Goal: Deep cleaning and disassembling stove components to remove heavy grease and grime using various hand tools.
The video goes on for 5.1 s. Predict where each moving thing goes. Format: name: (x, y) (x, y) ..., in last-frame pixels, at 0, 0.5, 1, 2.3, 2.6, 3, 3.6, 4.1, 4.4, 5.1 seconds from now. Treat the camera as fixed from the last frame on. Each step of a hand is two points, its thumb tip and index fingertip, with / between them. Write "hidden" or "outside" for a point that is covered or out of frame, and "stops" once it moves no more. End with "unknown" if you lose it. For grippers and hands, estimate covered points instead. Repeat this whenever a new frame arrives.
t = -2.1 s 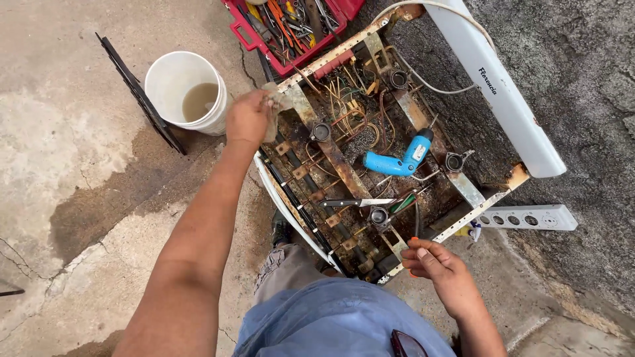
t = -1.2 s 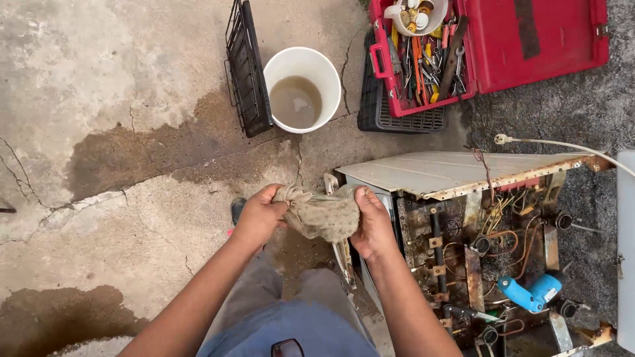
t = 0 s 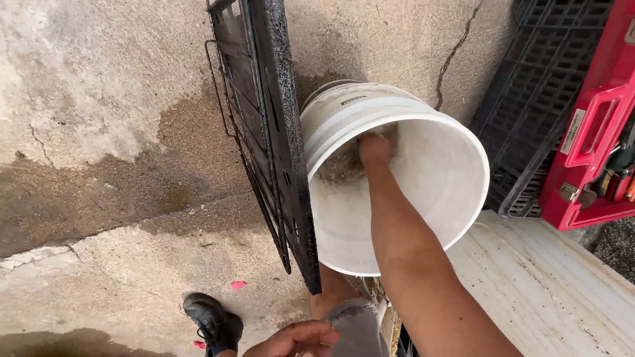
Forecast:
gray cleaning rag: (347, 159) outside outside outside outside outside outside outside (385, 183) (377, 196)
left hand: (313, 352)/(325, 320) (431, 317)/(435, 286) outside outside outside outside outside outside outside (388, 171)/(352, 168)
right hand: (361, 139)/(356, 147) (427, 353)/(418, 306) outside outside outside outside outside outside (405, 198)/(400, 182) (382, 165)/(361, 160)

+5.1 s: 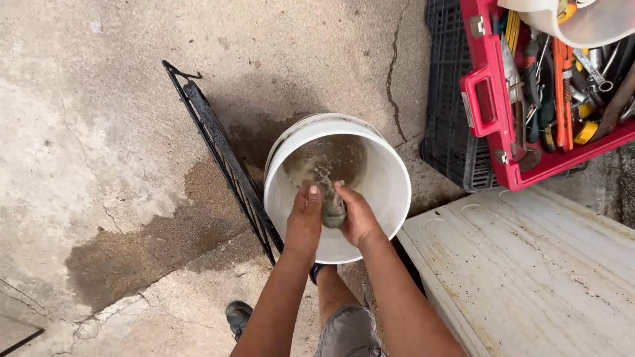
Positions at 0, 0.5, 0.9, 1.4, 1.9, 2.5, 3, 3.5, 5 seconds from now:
gray cleaning rag: (331, 206) (322, 172) (320, 188) (327, 255) outside outside hidden hidden outside
left hand: (316, 188)/(308, 191) (328, 180)/(324, 178) (313, 182)/(305, 184) (327, 285)/(322, 269) outside outside outside outside outside
right hand: (331, 183)/(323, 183) (328, 147)/(332, 156) (329, 191)/(325, 188) (320, 229)/(320, 204) outside outside outside outside outside

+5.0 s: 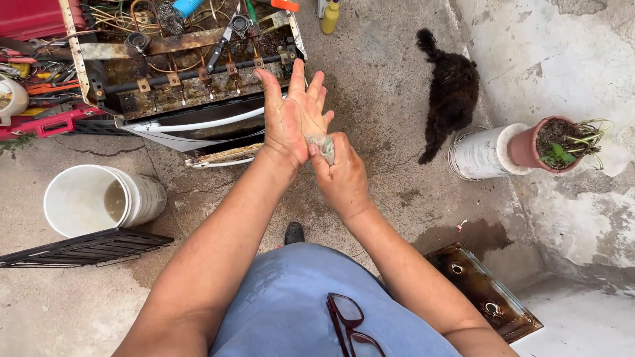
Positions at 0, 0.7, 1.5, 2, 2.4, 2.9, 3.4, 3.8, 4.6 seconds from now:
gray cleaning rag: (322, 148) (271, 66) (250, 43) (246, 8) (254, 24) (250, 55) (253, 49) (249, 38) outside
blue cordless screwdriver: (187, 6) (187, 6) (187, 6) (187, 6) (187, 6) (187, 6) (187, 6) (187, 6) outside
left hand: (251, 76)/(300, 56) (223, 38)/(251, 46) (216, 53)/(226, 54) (218, 50)/(223, 58) (231, 55)/(234, 61) (255, 43)/(248, 49) (253, 39)/(238, 50) outside/(238, 35) (181, 19)/outside
right hand: (315, 141)/(326, 139) (269, 66)/(272, 65) (250, 27)/(249, 24) (242, 4)/outside (253, 22)/(258, 22) (252, 33)/(250, 51) (300, 26)/(295, 36) (246, 37)/(243, 34) outside

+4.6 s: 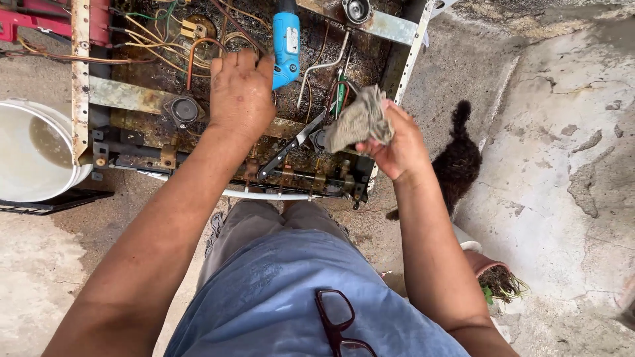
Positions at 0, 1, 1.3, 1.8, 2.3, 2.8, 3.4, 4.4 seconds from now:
gray cleaning rag: (359, 121) (286, 96) (305, 87) (298, 98) (331, 58) (329, 78) (354, 61) (335, 98)
blue cordless screwdriver: (285, 55) (141, 120) (129, 103) (136, 104) (129, 112) stops
black-handled knife: (298, 140) (298, 140) (298, 140) (298, 140) (298, 140) (298, 140) (298, 140) (260, 134)
left hand: (255, 94)/(269, 59) (141, 171)/(120, 135) (121, 148)/(105, 112) (134, 154)/(115, 109) (132, 160)/(88, 122) (149, 199)/(121, 174) (247, 189)/(240, 168) (257, 164)/(232, 169)
right hand: (380, 109)/(364, 106) (287, 103)/(294, 89) (302, 89)/(303, 89) (301, 109)/(296, 97) (352, 76)/(339, 57) (342, 93)/(337, 79) (357, 77)/(365, 49) (349, 114)/(336, 96)

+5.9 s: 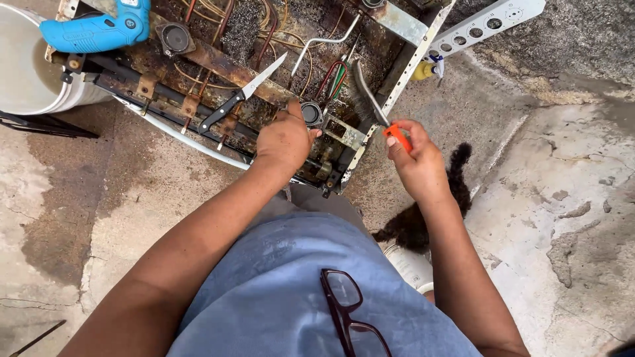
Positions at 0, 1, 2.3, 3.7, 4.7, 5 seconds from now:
orange-handled wire brush: (385, 121) (333, 95) (336, 104) (362, 144) (430, 177) (438, 178)
left hand: (318, 137)/(289, 108) (309, 130)/(279, 127) (316, 126)/(282, 123) (317, 125)/(286, 119) (347, 93)/(343, 64) (335, 74)/(319, 56)
right hand: (391, 146)/(390, 127) (354, 121)/(339, 103) (354, 124)/(338, 101) (378, 157)/(362, 139) (436, 193)/(434, 178) (443, 192)/(441, 180)

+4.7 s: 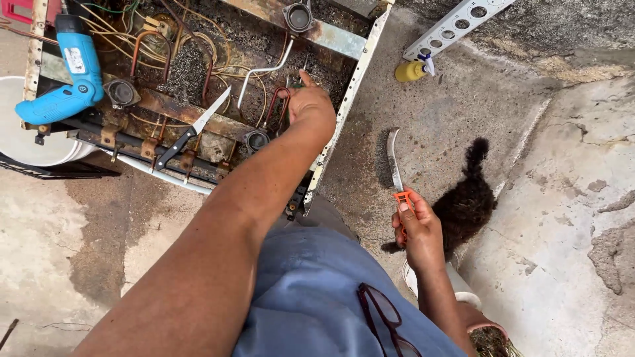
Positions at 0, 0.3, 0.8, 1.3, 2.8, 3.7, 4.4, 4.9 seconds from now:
orange-handled wire brush: (400, 186) (414, 185) (420, 176) (420, 172) (330, 155) (291, 142) stops
left hand: (312, 110)/(303, 82) (305, 91)/(286, 76) (312, 86)/(303, 81) (290, 74)/(285, 70) (209, 201)/(221, 202) (152, 268)/(169, 259) (172, 287)/(182, 278) (200, 306)/(214, 300)
right hand: (404, 203)/(405, 187) (417, 201)/(418, 187) (425, 192)/(424, 179) (425, 187)/(420, 175) (341, 179)/(345, 153) (336, 243)/(340, 227) (359, 269)/(365, 258) (381, 273)/(383, 266)

